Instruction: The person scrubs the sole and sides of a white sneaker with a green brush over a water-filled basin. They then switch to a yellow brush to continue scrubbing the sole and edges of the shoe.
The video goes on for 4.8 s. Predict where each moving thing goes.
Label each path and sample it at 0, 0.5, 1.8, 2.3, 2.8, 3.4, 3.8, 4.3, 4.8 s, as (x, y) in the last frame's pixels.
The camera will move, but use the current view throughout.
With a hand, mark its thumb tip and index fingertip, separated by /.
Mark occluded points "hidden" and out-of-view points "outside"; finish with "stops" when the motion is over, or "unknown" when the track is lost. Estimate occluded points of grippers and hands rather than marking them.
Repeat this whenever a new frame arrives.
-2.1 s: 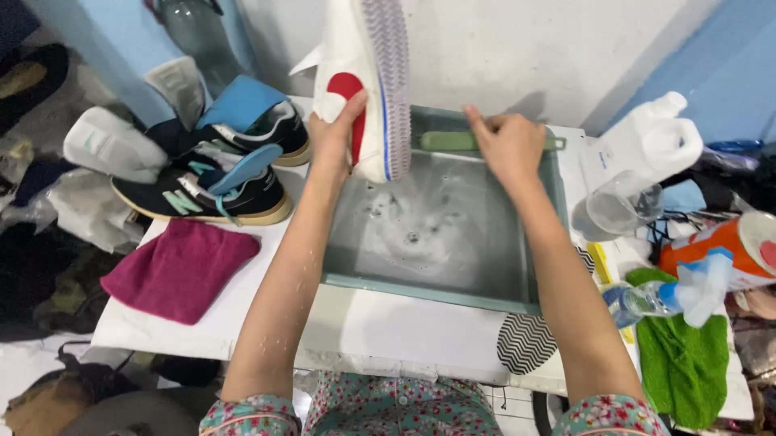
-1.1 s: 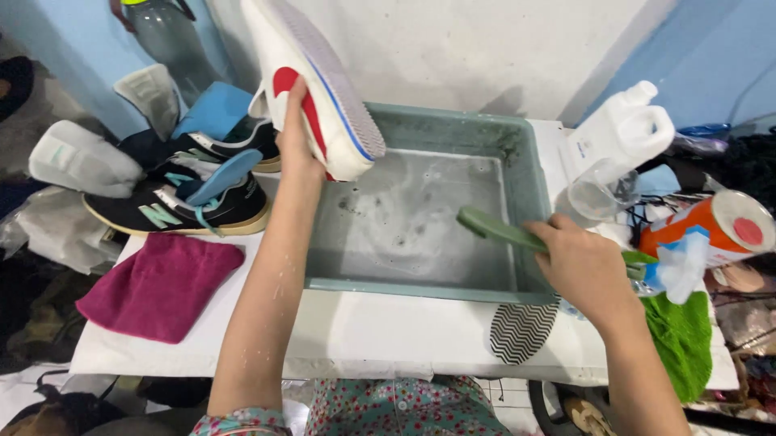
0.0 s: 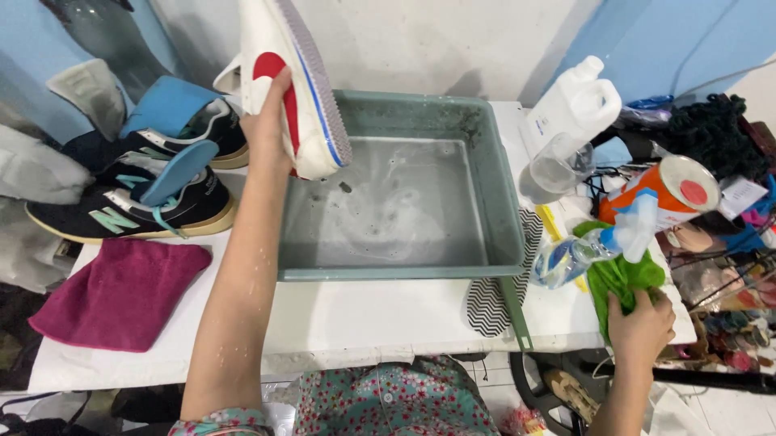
white sneaker with red logo: (291, 82) (309, 76) (285, 57) (283, 60) (266, 56) (259, 54) (254, 49) (258, 59) (256, 56)
green scrub brush: (513, 305) (513, 305) (513, 305) (513, 305) (528, 301) (445, 160) (373, 131) (383, 147) (424, 164)
green cloth: (623, 281) hidden (684, 362) (624, 303) stops
left hand: (290, 72)/(275, 83) (323, 72)/(301, 86) (241, 53)/(281, 36) (253, 70)/(275, 51) (241, 61)/(260, 48) (267, 39)/(257, 63) (261, 35)/(248, 68) (251, 42)/(262, 62) (232, 42)/(256, 48)

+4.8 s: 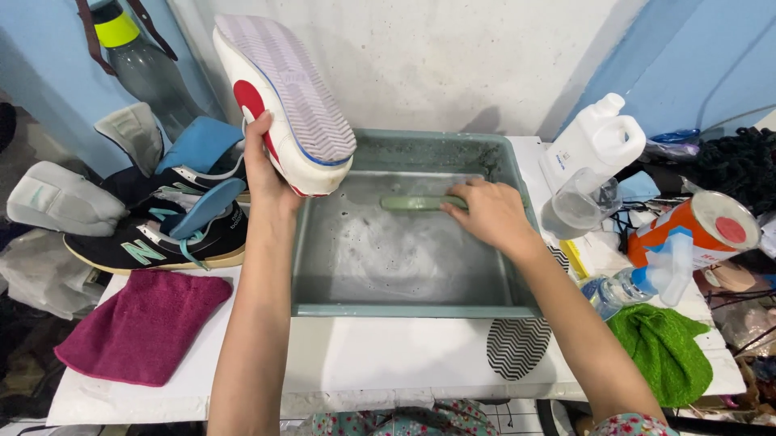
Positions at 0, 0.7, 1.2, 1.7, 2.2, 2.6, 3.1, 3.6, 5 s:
white sneaker with red logo: (285, 107) (291, 115) (290, 102) (288, 86) (323, 104) (331, 106) (323, 113) (328, 110) (343, 119)
green scrub brush: (443, 203) (418, 189) (438, 182) (425, 148) (441, 156) (436, 166) (450, 149) (444, 156) (452, 149)
left hand: (265, 96)/(286, 99) (278, 101)/(294, 103) (292, 112)/(293, 111) (302, 124)/(285, 108) (345, 149)/(314, 117) (351, 150)/(317, 114) (343, 144)/(306, 111) (351, 144)/(314, 113) (359, 156)/(328, 121)
right hand: (446, 207)/(449, 196) (428, 193)/(436, 180) (447, 183)/(457, 183) (409, 132)/(448, 149) (430, 124)/(451, 150) (416, 138)/(441, 163) (434, 122)/(458, 149) (423, 134)/(449, 159) (437, 118)/(460, 143)

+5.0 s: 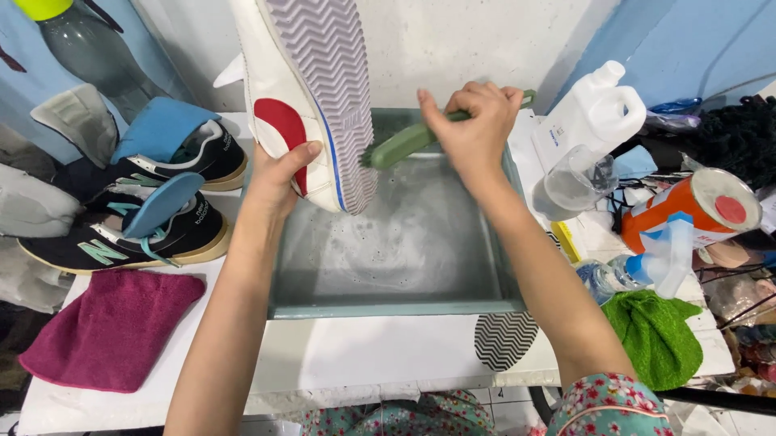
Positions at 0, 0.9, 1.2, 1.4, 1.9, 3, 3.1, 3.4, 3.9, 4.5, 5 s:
white sneaker with red logo: (313, 99) (265, 72) (291, 80) (293, 82) (310, 108) (263, 87) (261, 85) (269, 92) (289, 100) (305, 110) (294, 110)
green scrub brush: (439, 130) (411, 92) (383, 127) (380, 138) (422, 114) (402, 156) (406, 151) (412, 143) (408, 154) stops
left hand: (333, 142)/(297, 102) (258, 96)/(265, 86) (302, 120)/(273, 100) (287, 122)/(280, 104) (267, 133)/(298, 119) (245, 91)/(242, 77) (244, 89)/(235, 80) (258, 84)/(232, 86) (289, 94)/(253, 92) (311, 103)/(272, 103) (286, 116)/(272, 94)
right hand: (421, 96)/(447, 124) (407, 115)/(405, 116) (394, 148)/(390, 122) (393, 156)/(388, 133) (428, 126)/(415, 115) (373, 151)/(409, 164) (374, 151)/(410, 151) (379, 152)/(412, 142) (360, 172)/(401, 154) (355, 188)/(404, 166) (359, 174)/(408, 164)

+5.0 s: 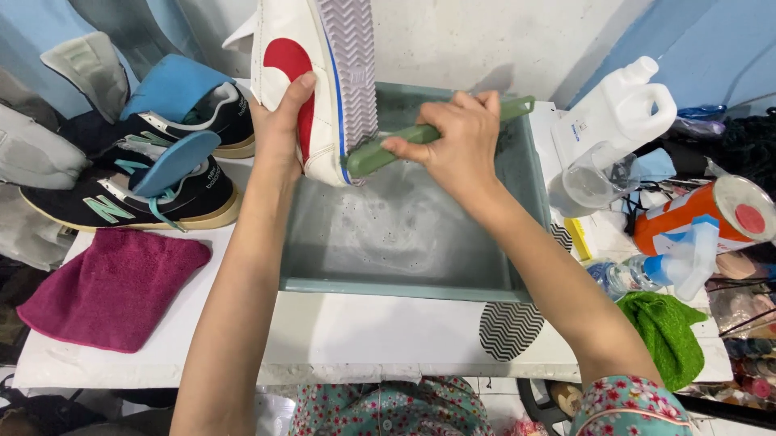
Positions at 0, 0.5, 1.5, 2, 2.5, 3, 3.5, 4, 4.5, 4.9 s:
white sneaker with red logo: (318, 73) (309, 74) (340, 81) (338, 80) (348, 82) (342, 77) (339, 78) (325, 75) (322, 76) (282, 45)
green scrub brush: (430, 133) (461, 115) (391, 103) (390, 103) (416, 93) (423, 90) (420, 95) (417, 102) (409, 108) (486, 47)
left hand: (311, 77)/(294, 54) (271, 67)/(291, 44) (324, 87)/(319, 62) (329, 90)/(320, 64) (335, 98)/(328, 73) (331, 95)/(321, 69) (336, 100)/(325, 77) (318, 91)/(313, 78) (313, 91)/(307, 70) (252, 73)/(282, 40)
right hand: (381, 146)/(431, 140) (432, 94)/(460, 121) (342, 93)/(407, 90) (343, 89)/(406, 94) (361, 70)/(406, 98) (363, 89)/(395, 113) (347, 110)/(398, 126) (338, 120)/(393, 134) (334, 126)/(382, 134) outside/(506, 67)

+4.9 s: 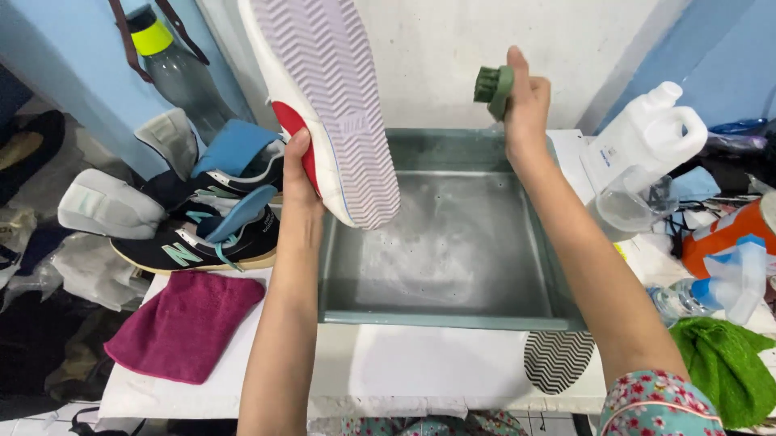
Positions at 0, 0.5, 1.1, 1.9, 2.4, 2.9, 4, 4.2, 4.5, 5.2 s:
white sneaker with red logo: (327, 109) (318, 120) (341, 119) (346, 105) (343, 118) (370, 132) (444, 142) (440, 154) (430, 128) (330, 95)
green scrub brush: (503, 93) (475, 139) (451, 152) (439, 174) (480, 132) (454, 136) (562, 198) (550, 225) (491, 103) (444, 148)
left hand: (304, 135)/(327, 104) (291, 139)/(314, 111) (316, 129)/(337, 116) (334, 130)/(340, 119) (324, 167)/(329, 111) (349, 186)/(350, 121) (430, 204)/(386, 130) (422, 209)/(388, 143) (404, 163)/(393, 145) (287, 96)/(340, 94)
right hand: (513, 50)/(523, 109) (421, 134)/(462, 148) (389, 168)/(433, 172) (384, 190)/(423, 186) (492, 108)/(481, 149) (447, 155)/(457, 157) (464, 198)/(518, 50) (456, 207)/(521, 82) (446, 110)/(496, 4) (419, 154)/(430, 162)

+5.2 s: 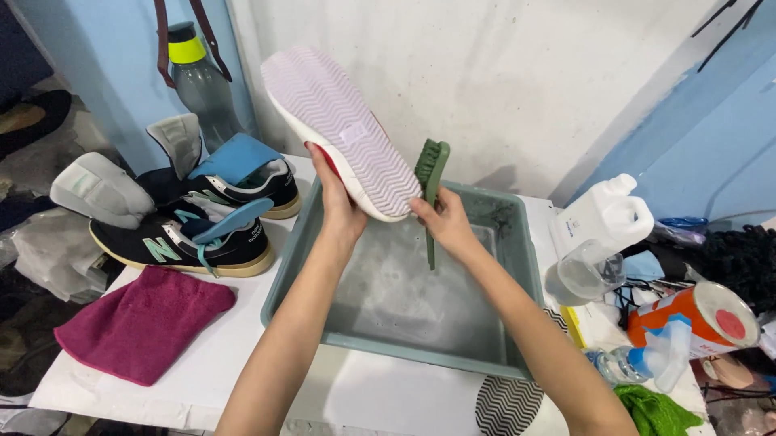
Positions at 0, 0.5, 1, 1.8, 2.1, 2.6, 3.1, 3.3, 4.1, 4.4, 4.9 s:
white sneaker with red logo: (339, 133) (356, 131) (326, 138) (359, 143) (368, 143) (367, 144) (350, 140) stops
green scrub brush: (430, 196) (452, 195) (493, 145) (469, 197) (466, 196) (461, 201) (471, 195) (473, 194) (467, 198) (471, 196) (463, 199)
left hand: (304, 128)/(347, 133) (353, 122)/(380, 147) (316, 136)/(335, 127) (367, 148)/(355, 161) (376, 159)/(358, 173) (376, 161)/(361, 176) (361, 157)/(360, 180) (354, 160)/(356, 178) (358, 162)/(360, 187) (355, 162)/(357, 184) (360, 163)/(363, 187)
right hand: (408, 197)/(416, 206) (422, 182)/(423, 168) (510, 134)/(511, 166) (415, 186)/(433, 204) (414, 189)/(433, 208) (410, 193)/(430, 209) (423, 182)/(440, 201) (433, 177)/(448, 199) (424, 181)/(441, 202) (429, 180)/(444, 201) (424, 183)/(438, 205)

